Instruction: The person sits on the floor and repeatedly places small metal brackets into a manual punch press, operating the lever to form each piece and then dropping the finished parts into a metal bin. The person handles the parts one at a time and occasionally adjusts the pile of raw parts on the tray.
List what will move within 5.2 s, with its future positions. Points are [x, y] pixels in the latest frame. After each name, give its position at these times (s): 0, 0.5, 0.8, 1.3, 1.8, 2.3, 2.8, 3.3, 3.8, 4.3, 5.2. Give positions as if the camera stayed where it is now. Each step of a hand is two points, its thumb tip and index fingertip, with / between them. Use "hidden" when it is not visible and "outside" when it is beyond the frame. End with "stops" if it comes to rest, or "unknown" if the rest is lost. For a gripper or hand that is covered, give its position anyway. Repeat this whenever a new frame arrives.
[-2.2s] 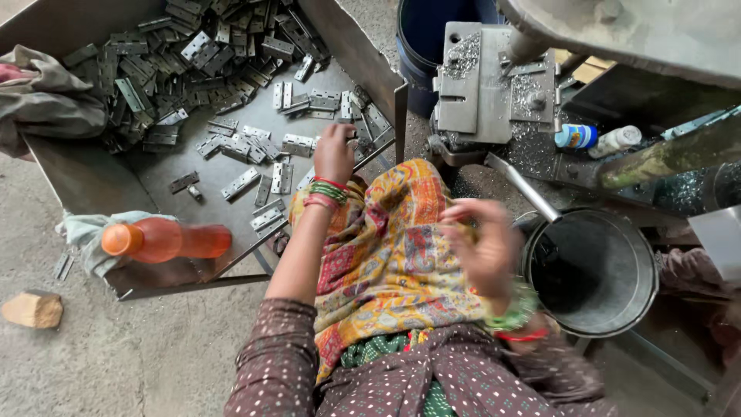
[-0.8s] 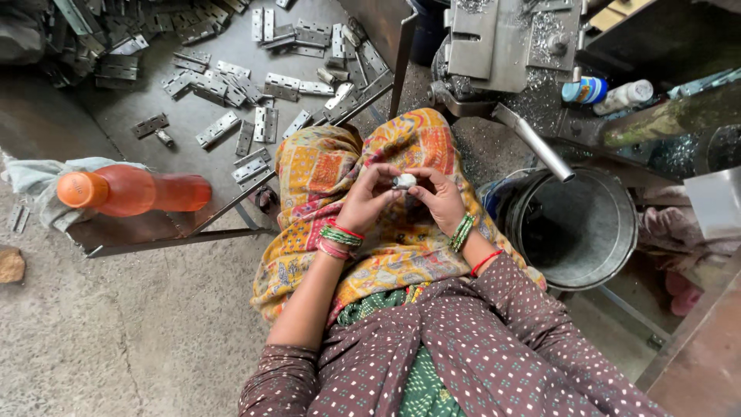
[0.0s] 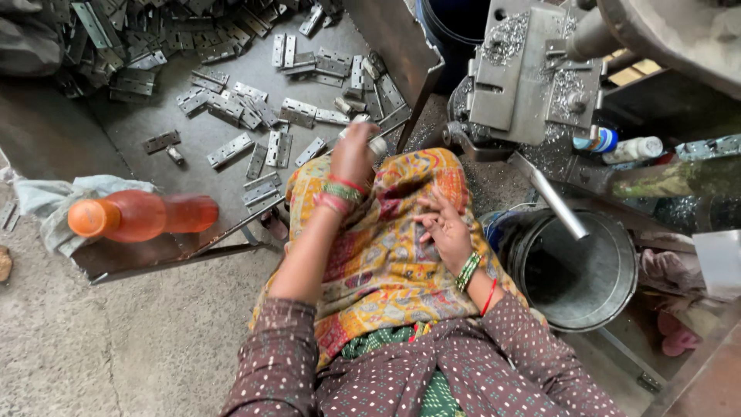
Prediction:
left hand: [369, 143]/[375, 127] [336, 103]/[343, 93] [405, 205]/[418, 190] [403, 240]/[415, 213] [402, 243]/[416, 220] [411, 243]/[421, 224] [335, 192]/[358, 175] [348, 192]/[370, 176] [347, 188]/[369, 173] [360, 186]/[391, 181] [379, 192]/[376, 169]
right hand: [424, 220]/[433, 188] [428, 218]/[427, 199] [433, 212]/[426, 192] [434, 210]/[426, 203] [430, 217]/[421, 209] [434, 219]/[425, 217] [401, 168]/[394, 161] [371, 84]/[364, 57] [374, 98]/[374, 85] [410, 199]/[407, 186] [406, 194]/[402, 173]

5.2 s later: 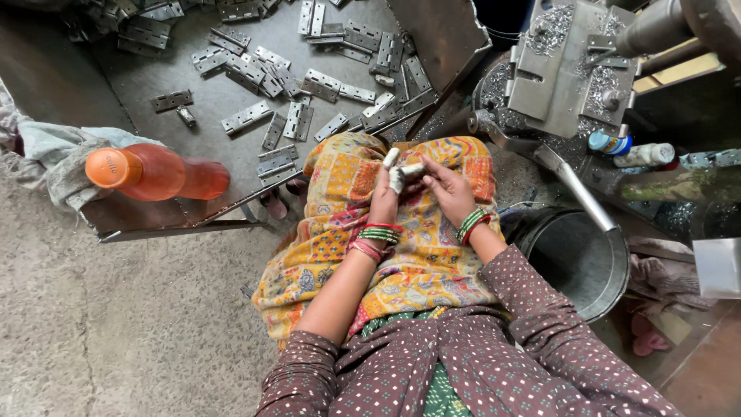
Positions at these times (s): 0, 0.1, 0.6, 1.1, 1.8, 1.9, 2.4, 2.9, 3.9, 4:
left hand: [399, 174]/[397, 151] [387, 170]/[383, 150] [383, 174]/[381, 155] [385, 174]/[384, 154] [407, 190]/[386, 153] [410, 192]/[390, 155] [391, 173]/[384, 148] [392, 183]/[375, 155] [367, 172]/[372, 154] [376, 172]/[372, 151]
right hand: [427, 178]/[424, 157] [424, 162]/[421, 144] [379, 77]/[377, 55] [391, 62]/[391, 44] [420, 159]/[413, 156] [414, 163]/[408, 158] [413, 161]/[408, 150] [386, 88]/[375, 67] [428, 172]/[425, 165] [422, 174]/[416, 163]

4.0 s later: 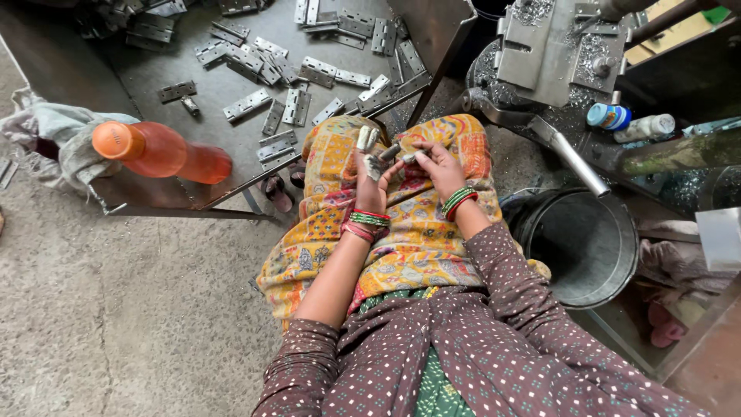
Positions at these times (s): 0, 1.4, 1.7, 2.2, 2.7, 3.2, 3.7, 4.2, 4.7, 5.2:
shiny steel hinge: [247, 105] [247, 105] [247, 105] [258, 117] [339, 123] [453, 188] [445, 196] [438, 194] [435, 191] [447, 174]
left hand: [373, 153]/[369, 133] [248, 103]/[251, 97] [250, 118]/[244, 96] [238, 124]/[240, 110] [321, 138]/[327, 131] [434, 211]/[430, 186] [422, 205]/[420, 185] [408, 199]/[413, 183] [409, 201]/[411, 180] [434, 176]/[426, 163]
right hand: [420, 154]/[414, 145] [439, 164]/[435, 151] [439, 167]/[435, 157] [431, 173]/[428, 163] [416, 169]/[417, 155] [457, 187]/[449, 181] [454, 190]/[447, 177] [452, 191]/[442, 181] [452, 185]/[440, 175] [469, 172]/[461, 165]

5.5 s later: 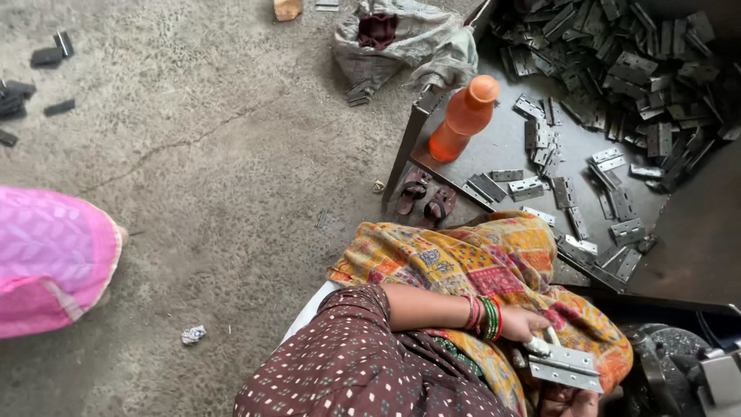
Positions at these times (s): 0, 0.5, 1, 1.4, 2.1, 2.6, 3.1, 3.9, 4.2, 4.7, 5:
shiny steel hinge: [565, 367] [486, 281] [236, 4] hidden hidden hidden hidden hidden hidden hidden hidden
dark steel hinge: [489, 186] [489, 186] [489, 186] [489, 186] [489, 186] [489, 186] [489, 192] [501, 184] [544, 205] [565, 384] [567, 406]
left hand: [541, 344]/[562, 329] [467, 263]/[478, 256] outside [434, 190]/[441, 186] [423, 230]/[430, 221] [460, 214]/[466, 203] [473, 178]/[477, 171] [478, 172]/[484, 168] [529, 203]/[531, 197] [534, 359]/[536, 352] [538, 385]/[545, 383]
right hand: [591, 380]/[587, 364] [613, 360]/[593, 340] [604, 349]/[595, 330] [599, 354]/[592, 333] [576, 349]/[597, 339] [547, 342]/[566, 332] [550, 352]/[568, 341] [562, 346]/[579, 335] [555, 342]/[568, 330] [563, 396]/[562, 375] [565, 414]/[559, 398]

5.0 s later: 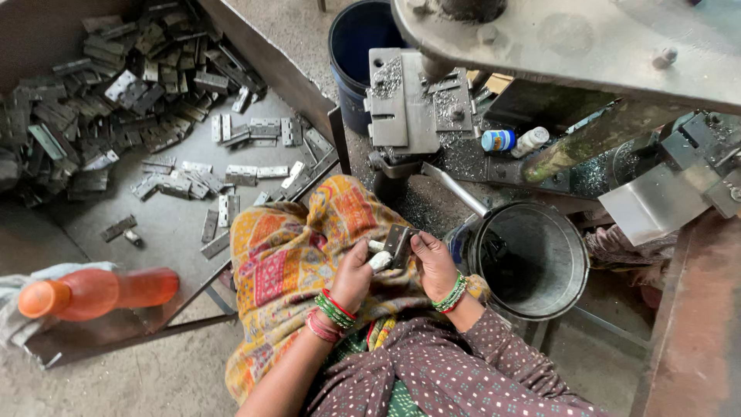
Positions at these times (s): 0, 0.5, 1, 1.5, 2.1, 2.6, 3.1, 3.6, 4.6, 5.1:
press lever with steel handle: [461, 193] [461, 193] [462, 191] [441, 187] [438, 203] [439, 208] [436, 211] [437, 213] [439, 194] [441, 193]
dark steel hinge: [397, 244] [423, 184] [410, 129] [407, 111] [410, 104] [410, 102] [410, 98] [410, 84] [410, 104] [409, 124]
left hand: [387, 255]/[388, 247] [408, 200]/[417, 189] [416, 162]/[410, 150] [410, 135]/[408, 129] [412, 132]/[410, 126] [412, 133]/[411, 129] [408, 130]/[406, 130] [407, 111]/[408, 108] [411, 119]/[410, 111] [418, 154]/[413, 145]
right hand: [414, 237]/[403, 236] [459, 201]/[443, 195] [467, 204]/[475, 180] [434, 202]/[451, 194] [437, 222]/[450, 213] [436, 225]/[449, 215] [435, 226]/[447, 220] [435, 224]/[446, 217] [437, 213]/[453, 203] [438, 213]/[454, 203]

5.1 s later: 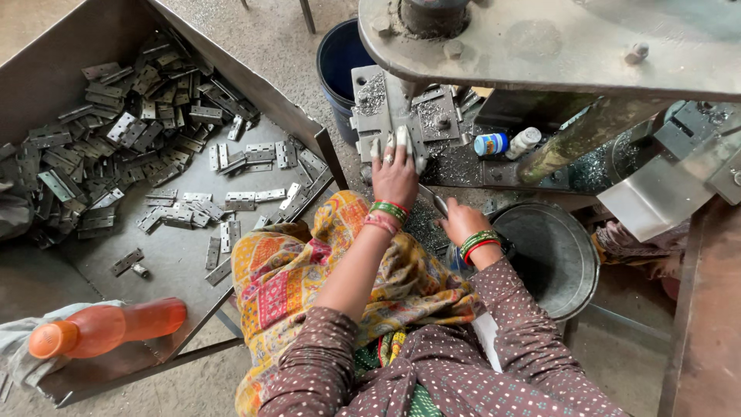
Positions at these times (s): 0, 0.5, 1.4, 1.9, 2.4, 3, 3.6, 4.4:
press lever with steel handle: [438, 203] [437, 223] [438, 207] [439, 217] [439, 222] [460, 206] [467, 215] [447, 208]
dark steel hinge: [399, 137] [398, 120] [396, 113] [398, 108] [395, 100] [399, 92] stops
grey steel hinge: [286, 154] [286, 154] [286, 154] [286, 154] [286, 154] [286, 154] [278, 151] [341, 141]
left hand: [411, 166]/[406, 156] [401, 146]/[399, 139] [403, 137]/[397, 129] [403, 139]/[400, 136] [403, 132]/[401, 133] [279, 171]/[273, 159] [290, 151]/[291, 143] [350, 157]/[354, 149]
right hand: [437, 222]/[452, 211] [437, 232]/[449, 225] [439, 227]/[454, 220] [436, 233]/[449, 223] [435, 234]/[447, 225] [462, 228]/[478, 219] [469, 235]/[484, 226] [453, 229]/[464, 216]

